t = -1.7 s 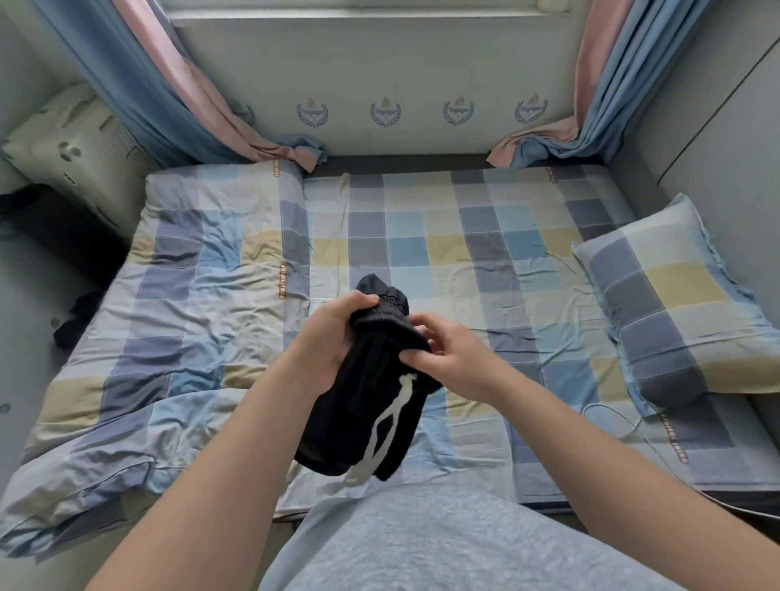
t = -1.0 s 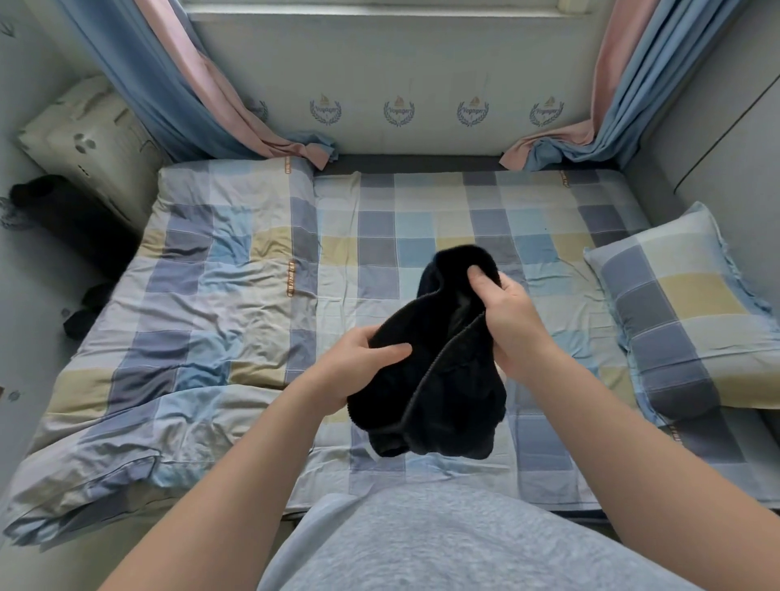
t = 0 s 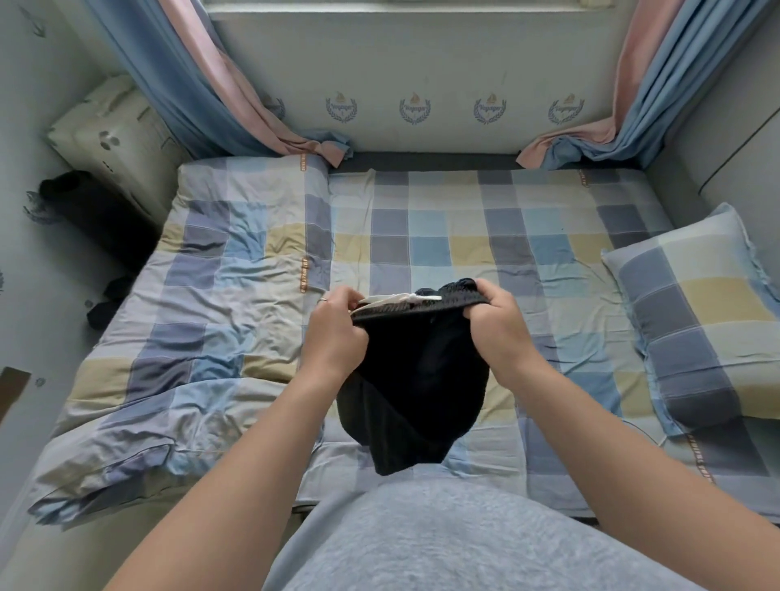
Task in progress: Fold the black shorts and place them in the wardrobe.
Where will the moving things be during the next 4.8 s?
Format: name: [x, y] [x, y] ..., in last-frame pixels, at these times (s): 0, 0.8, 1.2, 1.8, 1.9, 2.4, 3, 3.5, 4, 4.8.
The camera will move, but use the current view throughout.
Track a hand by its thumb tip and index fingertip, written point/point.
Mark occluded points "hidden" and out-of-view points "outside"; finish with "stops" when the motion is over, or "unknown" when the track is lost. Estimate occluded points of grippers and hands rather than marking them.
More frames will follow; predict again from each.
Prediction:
black shorts: [414, 372] [386, 394] [397, 366] [416, 379] [417, 377] [418, 360] [413, 338] [419, 372] [412, 330] [382, 324]
left hand: [347, 331]/[363, 307] [407, 332]/[430, 304] [346, 351]/[354, 341] [299, 339]/[319, 328] [292, 338]/[318, 329] [335, 342]/[350, 309] [321, 281]/[326, 295] [401, 283]/[408, 282] [394, 303]/[407, 273] [330, 280]/[346, 279]
right hand: [469, 315]/[443, 302] [402, 350]/[413, 305] [451, 299]/[437, 283] [542, 342]/[526, 335] [550, 341]/[527, 333] [510, 326]/[499, 283] [508, 270]/[513, 285] [431, 282]/[425, 274] [454, 277]/[472, 223] [406, 284]/[400, 276]

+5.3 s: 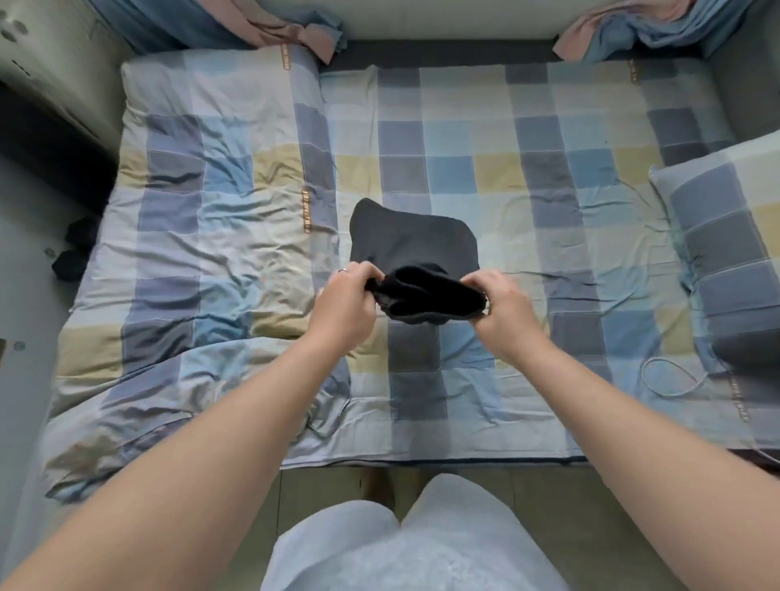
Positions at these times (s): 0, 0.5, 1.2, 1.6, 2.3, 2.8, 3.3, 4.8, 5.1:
black shorts: [417, 262] [402, 394] [403, 392] [403, 388] [403, 395] [402, 450] [466, 590] hidden hidden
left hand: [360, 291]/[379, 280] [360, 481]/[371, 477] [372, 381]/[371, 383] [373, 390]/[344, 389] [381, 391]/[369, 395] [375, 427]/[360, 421] [428, 493]/[427, 480] unknown
right hand: [472, 313]/[457, 291] [439, 492]/[422, 474] [422, 377]/[425, 377] [441, 375]/[458, 365] [421, 392]/[435, 396] [446, 441]/[449, 434] outside unknown

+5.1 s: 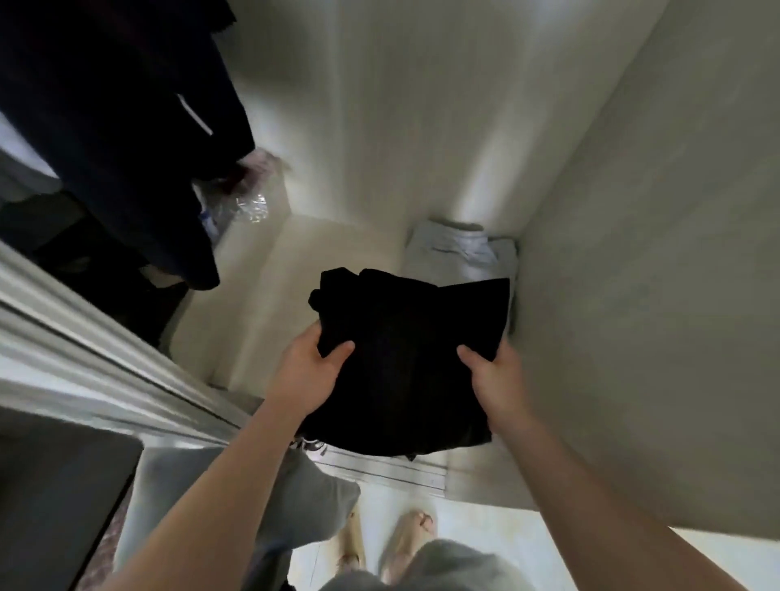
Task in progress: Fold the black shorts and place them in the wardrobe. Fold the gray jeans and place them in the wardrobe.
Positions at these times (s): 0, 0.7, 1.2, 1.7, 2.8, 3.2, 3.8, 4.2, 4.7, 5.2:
black shorts: [405, 363] [462, 251] [463, 255] [456, 261] [443, 286] [443, 286] [443, 286] [443, 286] [443, 286] hidden
left hand: [349, 340]/[344, 319] [421, 237]/[425, 229] [452, 265]/[452, 243] [445, 264]/[446, 242] [378, 370]/[366, 331] [366, 419]/[337, 374] outside outside outside outside
right hand: [457, 346]/[463, 325] [510, 259]/[518, 248] [469, 269]/[482, 248] [460, 271]/[475, 252] [416, 370]/[422, 337] [392, 406]/[382, 364] outside outside outside outside

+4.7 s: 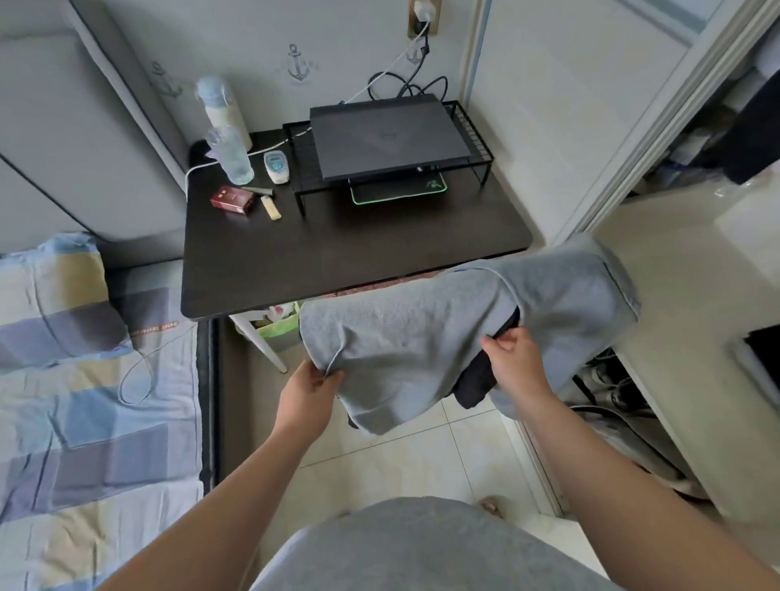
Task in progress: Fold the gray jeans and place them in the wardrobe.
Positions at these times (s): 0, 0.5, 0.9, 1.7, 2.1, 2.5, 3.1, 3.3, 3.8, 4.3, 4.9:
gray jeans: [408, 341] [404, 345] [404, 354] [404, 170] outside hidden hidden outside outside outside outside
left hand: [335, 371]/[333, 372] [328, 391]/[317, 413] [327, 391]/[338, 402] outside unknown
right hand: [482, 336]/[493, 338] [466, 345]/[477, 334] [491, 359]/[480, 357] outside unknown

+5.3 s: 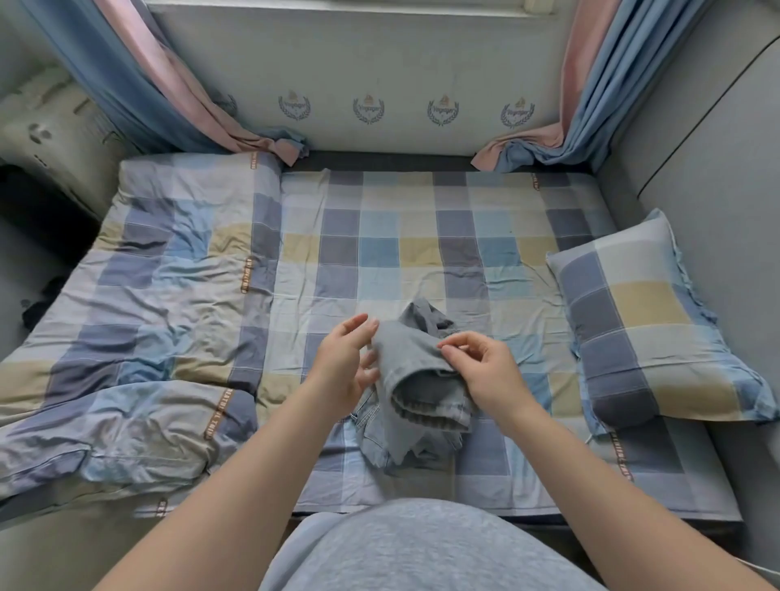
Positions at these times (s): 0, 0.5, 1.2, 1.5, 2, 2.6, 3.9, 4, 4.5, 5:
gray jeans: [412, 390] [423, 377] [438, 357] [452, 329] [420, 353] [441, 340] [451, 373] [460, 369] [407, 381] [434, 381]
left hand: [382, 323]/[375, 318] [368, 334]/[388, 327] [410, 231]/[432, 244] [461, 367]/[456, 369] [425, 289]/[441, 297] [441, 269]/[442, 270] [459, 354]/[437, 328] [454, 384]/[443, 363] [365, 306]/[386, 311] [355, 285]/[375, 303]
right hand: [441, 349]/[436, 351] [490, 286]/[482, 287] [452, 305]/[446, 304] [467, 241]/[461, 234] [461, 309]/[436, 305] [469, 301]/[461, 309] [474, 271]/[467, 281] [476, 265]/[467, 272] [421, 391]/[427, 335] [456, 322]/[458, 342]

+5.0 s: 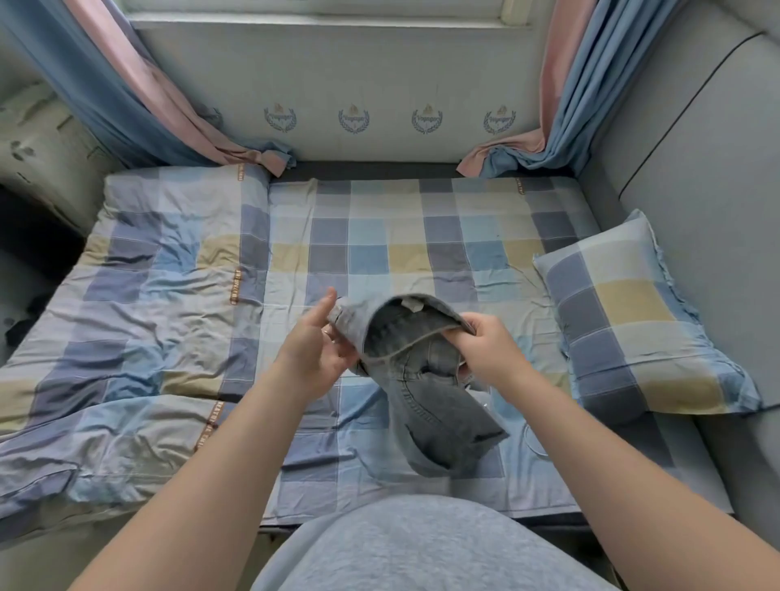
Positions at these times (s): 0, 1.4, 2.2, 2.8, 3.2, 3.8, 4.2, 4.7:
gray jeans: [420, 384] [394, 399] [401, 406] [391, 405] [388, 402] [374, 383] [364, 281] outside
left hand: [339, 291]/[361, 309] [374, 326]/[390, 323] [262, 390]/[274, 382] [232, 432]/[238, 426] [248, 422]/[258, 412] [226, 356]/[227, 363] [182, 189]/[188, 202] outside
right hand: [441, 325]/[444, 345] [407, 372]/[412, 329] [517, 362]/[503, 357] [513, 375]/[502, 366] [496, 357]/[490, 358] [495, 319]/[499, 315] [501, 135]/[532, 145] outside

